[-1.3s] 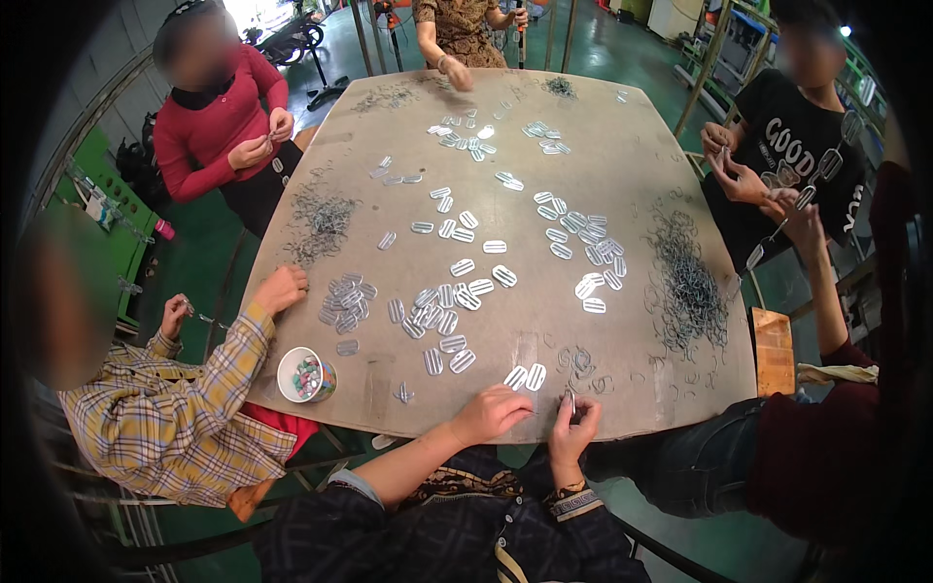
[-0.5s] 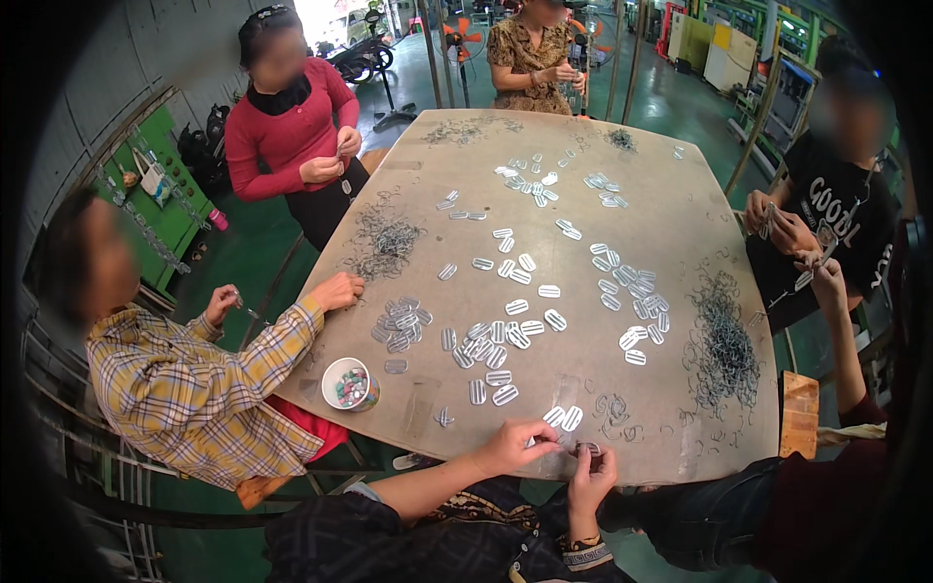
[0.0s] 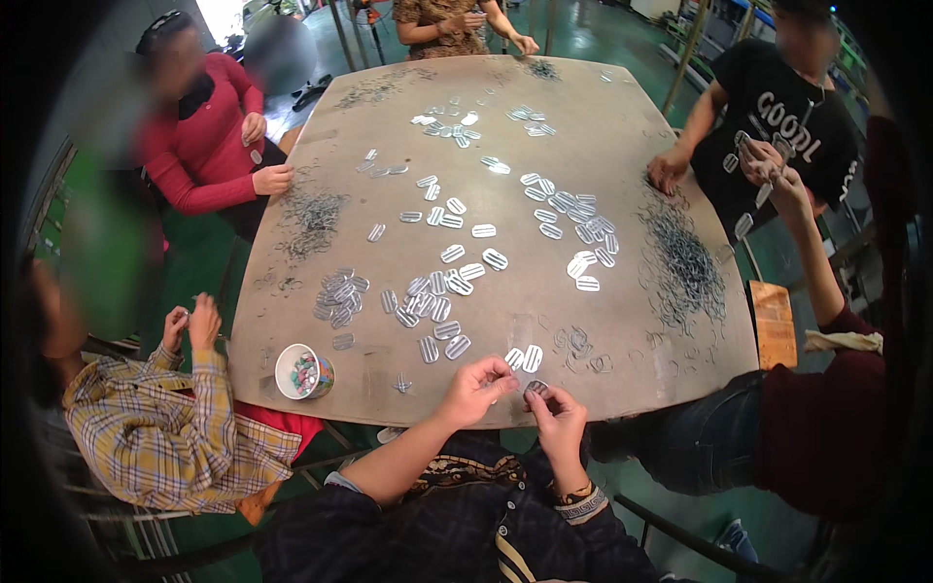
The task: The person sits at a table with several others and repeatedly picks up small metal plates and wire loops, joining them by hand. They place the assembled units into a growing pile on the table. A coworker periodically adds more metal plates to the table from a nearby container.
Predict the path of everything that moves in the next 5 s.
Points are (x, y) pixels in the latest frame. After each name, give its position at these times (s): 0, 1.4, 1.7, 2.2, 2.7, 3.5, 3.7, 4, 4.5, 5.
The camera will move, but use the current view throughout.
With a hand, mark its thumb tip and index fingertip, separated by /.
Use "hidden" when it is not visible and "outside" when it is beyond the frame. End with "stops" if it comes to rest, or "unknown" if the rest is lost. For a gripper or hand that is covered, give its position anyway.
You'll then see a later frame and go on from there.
chain of metal plates and wire loops: (536, 391) (622, 372) (579, 395) (552, 395) (535, 392) (548, 381) (538, 386) (529, 381) (539, 387) (556, 383)
slotted metal plate: (532, 359) (532, 359) (532, 359) (532, 359) (532, 359) (532, 359) (532, 359) (532, 359) (532, 359) (560, 361)
left hand: (513, 384)/(511, 383) (562, 359)/(559, 354) (534, 400)/(532, 395) (543, 400)/(540, 391) (519, 391)/(519, 382) (536, 387)/(535, 379) (530, 385)/(529, 377) (522, 384)/(519, 376) (535, 391)/(533, 385) (550, 387)/(549, 379)
right hand: (529, 395)/(532, 398) (618, 370)/(620, 372) (572, 400)/(578, 398) (545, 404)/(552, 398) (536, 403)/(540, 398) (540, 397)/(555, 370) (537, 400)/(551, 364) (553, 361)/(569, 334) (545, 355)/(556, 329) (562, 354)/(573, 345)

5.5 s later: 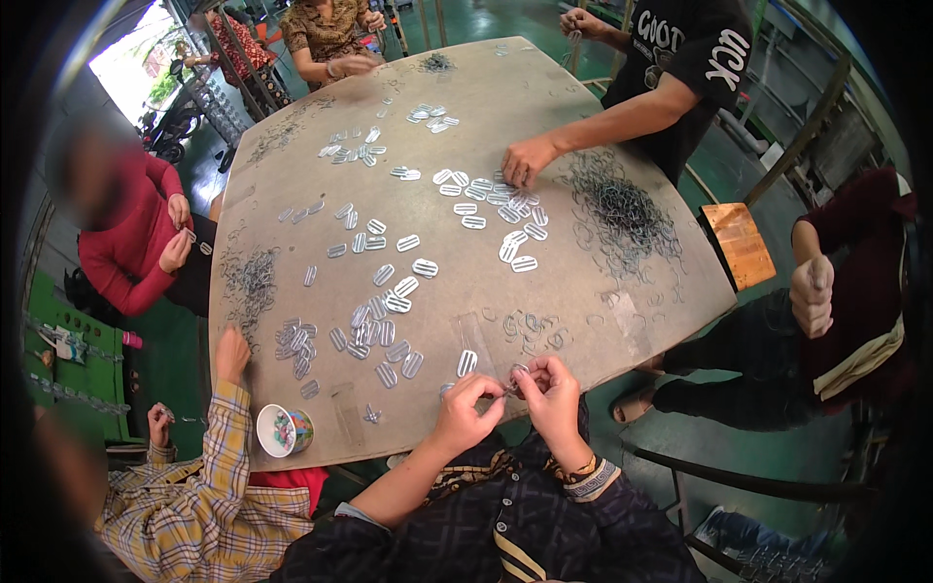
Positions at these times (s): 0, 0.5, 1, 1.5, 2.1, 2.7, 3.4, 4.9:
chain of metal plates and wire loops: (512, 388) (537, 382) (569, 395) (564, 407) (528, 427) (522, 440) (514, 441) (499, 434)
left hand: (501, 399)/(497, 394) (495, 374)/(494, 360) (492, 328)/(493, 322) (504, 325)/(503, 320) (365, 402)/(367, 399) (323, 413)/(328, 411) (506, 369)/(506, 363) (474, 388)/(468, 383)
right hand: (515, 373)/(524, 372) (537, 380)/(548, 381) (572, 392)/(582, 395) (563, 406)/(572, 409) (529, 426)/(540, 429) (525, 438)/(536, 438) (512, 442)/(526, 441) (496, 438)/(508, 433)

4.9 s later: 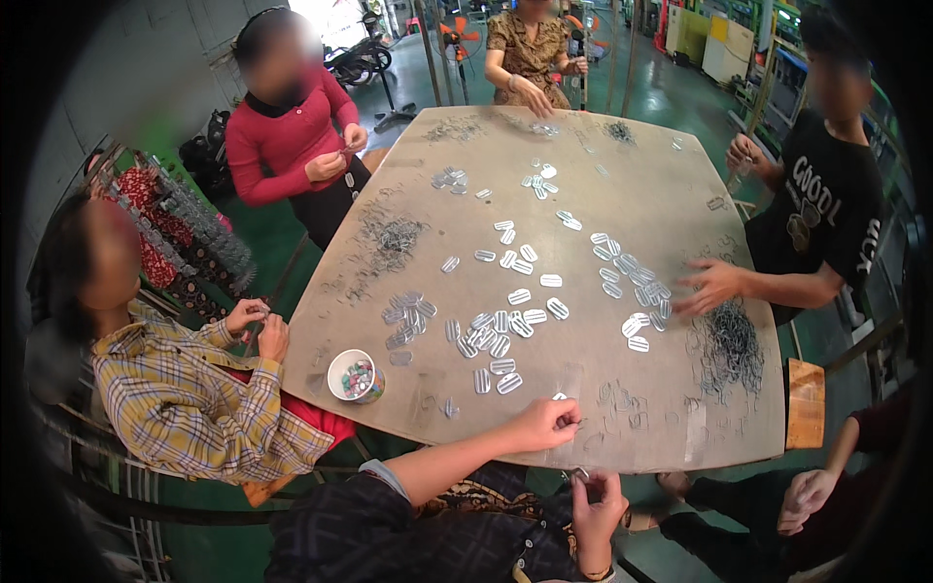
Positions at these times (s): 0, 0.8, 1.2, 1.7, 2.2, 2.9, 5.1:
chain of metal plates and wire loops: (579, 475) (575, 476) (569, 483) (565, 492) (573, 488) (583, 493) (570, 483)
slotted metal plate: (560, 398) (560, 398) (560, 398) (559, 405) (607, 466) (603, 495) hidden
left hand: (574, 429)/(571, 423) (564, 477)/(568, 473) (557, 486)/(561, 481) (555, 494)/(559, 489) (564, 491)/(569, 482) (567, 498)/(567, 491) (558, 487)/(559, 478)
right hand: (574, 478)/(587, 477) (568, 481)/(579, 478) (581, 448)/(593, 434) (547, 409)/(561, 395) (595, 468)/(603, 450) (588, 496)/(595, 486) (570, 488)/(576, 483)

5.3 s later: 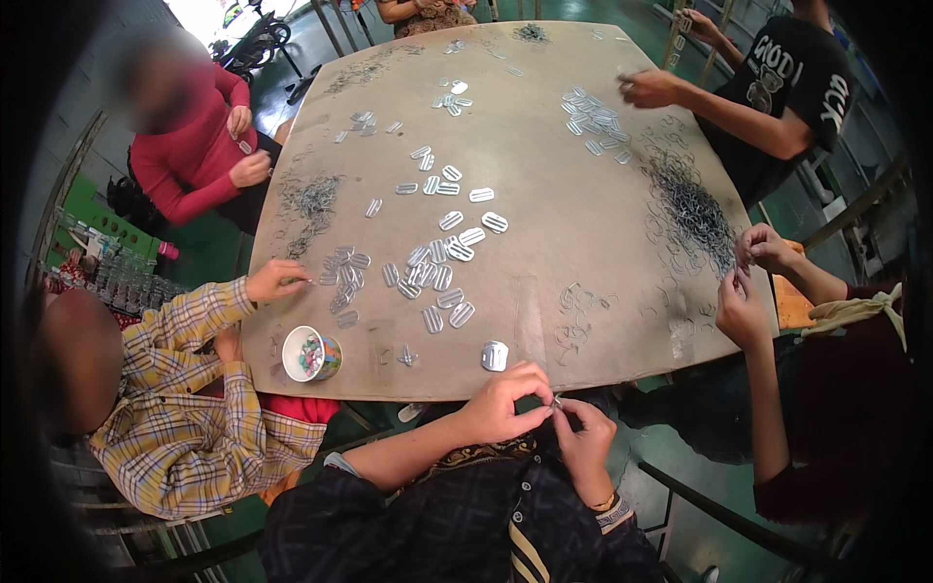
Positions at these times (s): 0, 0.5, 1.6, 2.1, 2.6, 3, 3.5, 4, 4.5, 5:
chain of metal plates and wire loops: (555, 404) (554, 408) (552, 410) (557, 415) (562, 412) (550, 425) (555, 419) (555, 411) (564, 408) (570, 407)
bunch of slotted metal plates: (437, 268) (437, 268) (510, 303) (503, 305) stops
slotted metal plate: hidden hidden hidden (556, 328) (556, 328) (550, 327) (554, 352) (573, 399) hidden hidden
left hand: (544, 413)/(544, 404) (484, 309)/(455, 271) (546, 319)/(551, 292) (547, 425)/(554, 414) (543, 425)/(545, 418) (540, 435)/(541, 427) (546, 430)/(546, 421) (550, 418)/(547, 409) (547, 368)/(548, 362) (587, 310)/(584, 309)
right hand: (554, 409)/(560, 402) (554, 414)/(560, 410) (552, 415)/(557, 411) (549, 418)/(555, 410) (566, 415)/(572, 405) (546, 337)/(557, 313) (552, 354)/(555, 342) (566, 402)/(572, 391) (570, 414)/(576, 407) (573, 412)/(578, 406)

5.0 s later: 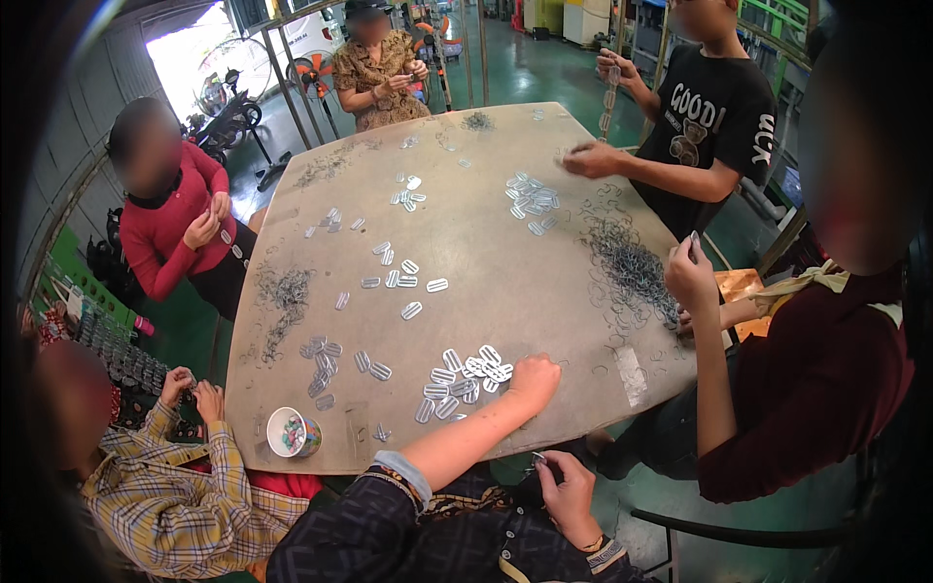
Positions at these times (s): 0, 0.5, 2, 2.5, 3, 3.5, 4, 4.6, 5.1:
chain of metal plates and wire loops: (536, 459) (532, 465) (520, 469) (520, 475) (521, 458) (534, 452) (531, 458) (528, 462) (527, 465)
slotted metal plate: hidden hidden (491, 382) (493, 381) (525, 440) (538, 451) hidden hidden hidden
left hand: (545, 375)/(543, 375) (546, 376)/(543, 376) (513, 474)/(510, 469) (513, 482)/(509, 477) (518, 466)/(513, 460) (514, 439)/(516, 432) (550, 376)/(549, 373) (468, 447)/(470, 416) (471, 437)/(467, 421)
right hand: (540, 464)/(544, 457) (534, 470)/(538, 463) (532, 443)/(537, 434) (499, 381)/(507, 373) (527, 445)/(531, 439) (538, 456)/(543, 453) (536, 463)/(540, 460) unknown

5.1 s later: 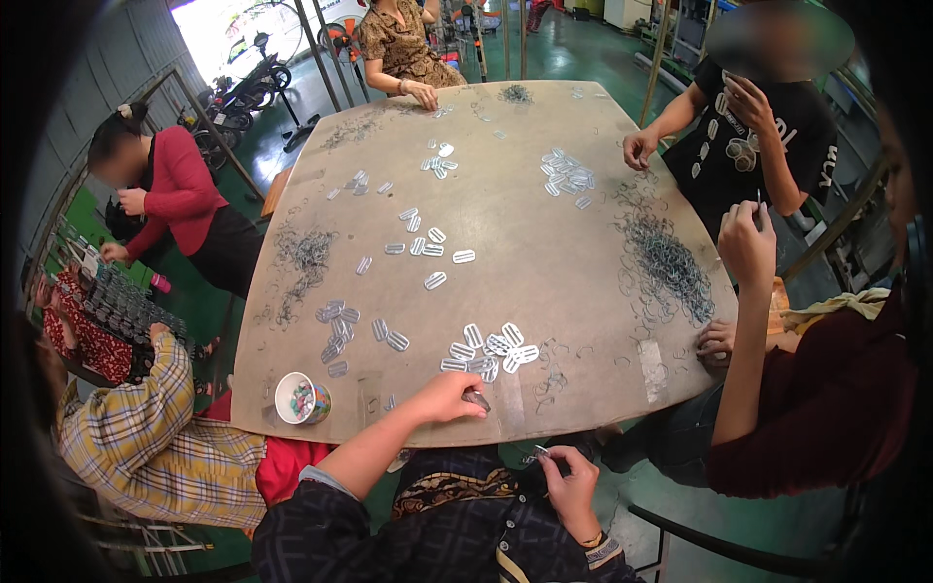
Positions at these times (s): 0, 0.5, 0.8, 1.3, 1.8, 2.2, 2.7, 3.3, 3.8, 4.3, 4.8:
chain of metal plates and wire loops: (538, 453) (546, 450) (552, 454) (555, 459) (546, 460) (548, 457) (543, 456) (539, 455) (524, 439) (522, 441) (520, 427)
small stack of metal plates: (475, 399) (521, 193) (523, 119) hidden hidden hidden hidden hidden hidden hidden hidden
slotted metal plate: hidden hidden hidden hidden hidden hidden hidden (528, 357) (528, 357) (521, 349) (544, 403)
left hand: (480, 417)/(478, 399) (525, 198)/(530, 190) (547, 155)/(523, 138) (519, 383)/(534, 366) (554, 383)/(548, 376) (578, 361)/(576, 357) (591, 359)/(591, 357) (524, 463)/(523, 456) (518, 442)/(516, 434) (512, 453)/(511, 442) (514, 439)/(516, 428)
right hand: (544, 457)/(549, 454) (552, 456)/(557, 453) (556, 458)/(562, 455) (557, 465)/(563, 462) (551, 465)/(556, 460) (551, 462)/(556, 459) (548, 461)/(553, 459) (545, 459)/(551, 455) (527, 446)/(533, 437) (516, 353)/(529, 336) (533, 390)/(535, 387)

